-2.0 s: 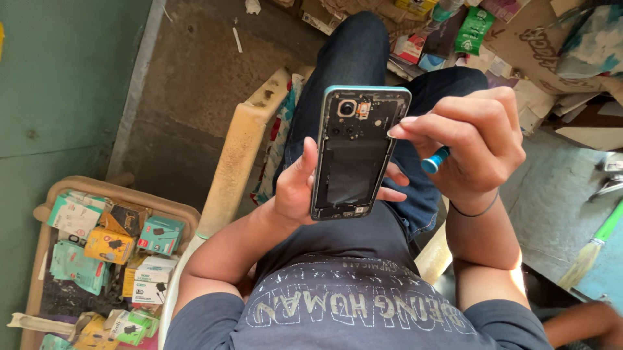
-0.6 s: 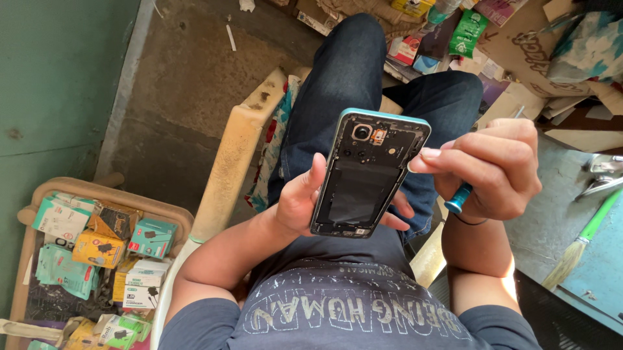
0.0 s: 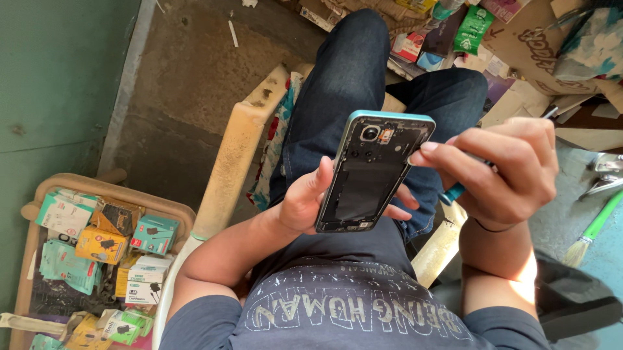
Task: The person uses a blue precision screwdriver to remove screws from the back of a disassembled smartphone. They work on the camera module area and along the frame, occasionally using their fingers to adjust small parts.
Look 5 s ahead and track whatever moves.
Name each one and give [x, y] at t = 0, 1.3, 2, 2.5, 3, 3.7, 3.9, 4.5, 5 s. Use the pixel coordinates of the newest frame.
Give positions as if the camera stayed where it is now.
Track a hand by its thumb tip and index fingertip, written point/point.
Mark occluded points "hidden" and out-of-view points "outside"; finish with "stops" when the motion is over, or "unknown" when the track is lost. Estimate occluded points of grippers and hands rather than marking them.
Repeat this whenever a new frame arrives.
opened smartphone: [369, 173] [377, 174] [375, 167] [373, 154] [379, 144] [369, 151] stops
blue precision screwdriver: [458, 191] [470, 168] [542, 154] [510, 157] [496, 80] [503, 149] [497, 144] [497, 141] [490, 147]
left hand: [322, 160]/[397, 163] [333, 149]/[402, 163] [330, 138]/[405, 142] [328, 125]/[399, 126] [330, 118]/[405, 116] [322, 124]/[397, 120] stops
right hand: [413, 155]/[428, 145] [423, 149]/[430, 131] [505, 136]/[540, 140] [499, 155]/[525, 146] [510, 84]/[524, 63] [476, 132]/[593, 183] [466, 129]/[584, 179] [466, 125]/[583, 174] [457, 129]/[574, 177]

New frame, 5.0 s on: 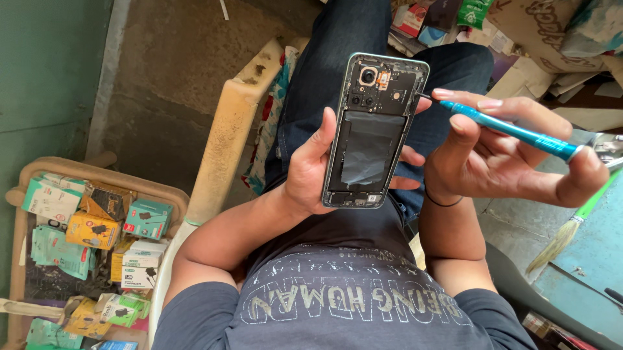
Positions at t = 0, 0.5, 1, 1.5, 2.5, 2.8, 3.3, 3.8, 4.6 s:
opened smartphone: [373, 131] [374, 129] [375, 128] [369, 130] [362, 132] [364, 133] [362, 135] [361, 139] [347, 99]
blue precision screwdriver: [500, 125] [465, 120] [477, 116] [476, 112] [460, 124] [466, 124] [508, 59] [443, 98] [448, 97]
right hand: [465, 107]/[591, 159] [447, 124]/[518, 147] [450, 110]/[538, 130] [435, 115]/[532, 124] [437, 114]/[493, 115] [440, 113]/[515, 138] [472, 90]/[476, 73] [395, 113]/[409, 116] [452, 97]/[438, 73]

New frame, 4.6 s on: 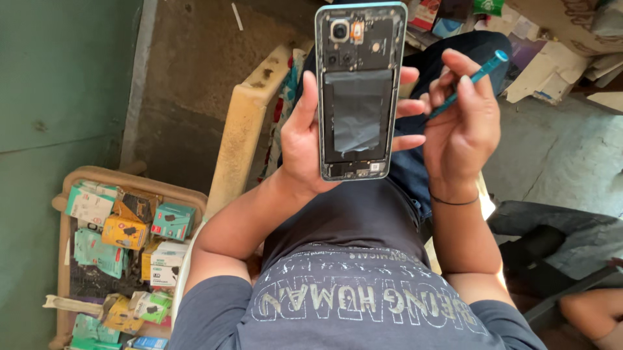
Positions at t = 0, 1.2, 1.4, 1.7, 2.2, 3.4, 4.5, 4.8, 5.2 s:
opened smartphone: [358, 93] [358, 86] [359, 86] [363, 88] [363, 85] [366, 87] [357, 82] [352, 74] [350, 74]
blue precision screwdriver: [465, 86] [458, 196] [448, 201] [436, 206] [448, 184] [428, 189] [420, 182] [419, 163] [426, 183]
left hand: [302, 70]/[388, 66] [296, 63]/[386, 43] [297, 65]/[385, 47] [300, 68]/[382, 52] [304, 64]/[387, 45] [306, 66]/[392, 49] [295, 68]/[375, 52] [292, 59]/[372, 36] [286, 57]/[369, 40]
right hand: [470, 85]/[454, 61] [437, 190]/[514, 216] [437, 192]/[501, 221] [412, 188]/[482, 222] [439, 183]/[504, 206] [415, 168]/[474, 195] [414, 177]/[474, 198] [415, 162]/[470, 180] [413, 178]/[475, 197]

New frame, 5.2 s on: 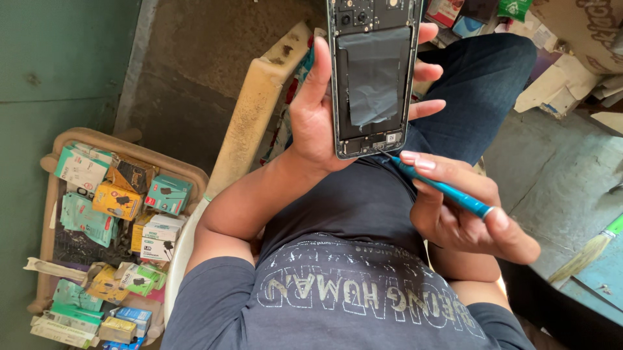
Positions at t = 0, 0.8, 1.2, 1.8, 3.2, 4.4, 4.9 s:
opened smartphone: [374, 65] [385, 95] [389, 130] [393, 134] [385, 145] [368, 216] [368, 214]
blue precision screwdriver: [438, 186] [544, 145] [523, 149] [517, 157] [511, 144] [451, 239] [445, 224]
left hand: [311, 39]/[398, 32] [328, 70]/[407, 38] [335, 91]/[406, 45] [339, 99]/[411, 48] [349, 109]/[413, 77] [355, 160]/[409, 174] [355, 155]/[410, 172]
right hand: [423, 179]/[487, 206] [550, 152]/[542, 136] [505, 141]/[532, 129] [499, 149]/[529, 139] [487, 139]/[508, 121] [438, 233]/[460, 226] [434, 214]/[451, 209]

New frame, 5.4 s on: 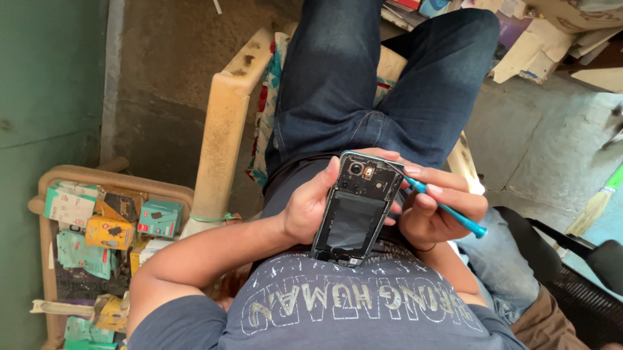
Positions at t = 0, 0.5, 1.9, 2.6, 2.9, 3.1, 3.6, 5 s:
blue precision screwdriver: [440, 204] [428, 199] [423, 195] [404, 193] [427, 201] [437, 201] [406, 192] [469, 173]
right hand: [424, 198]/[439, 187] [414, 188]/[429, 182] [396, 179]/[411, 175] [378, 182]/[391, 178] [399, 190]/[413, 181] [407, 190]/[422, 183] [380, 179]/[393, 175] [443, 170]/[453, 162]

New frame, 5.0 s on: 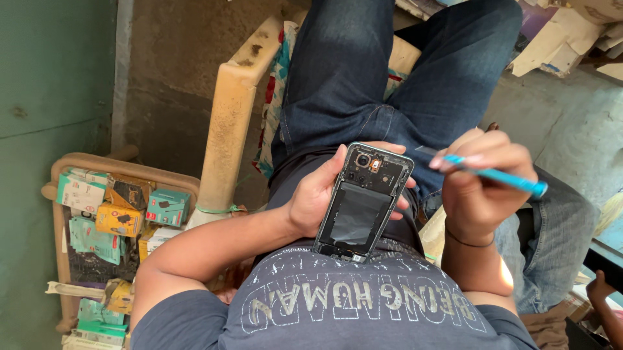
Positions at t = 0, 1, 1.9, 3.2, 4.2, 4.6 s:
blue precision screwdriver: [482, 171] [441, 193] [448, 197] [432, 189] [448, 183] [435, 181]
left hand: [342, 141]/[401, 149] [343, 145]/[397, 155] [343, 149]/[397, 156] [345, 148]/[395, 157] stops
right hand: [454, 168]/[465, 160] [406, 168]/[419, 170] [411, 171]/[427, 177] [399, 163]/[410, 168] [411, 165]/[424, 165] [398, 165]/[410, 165]

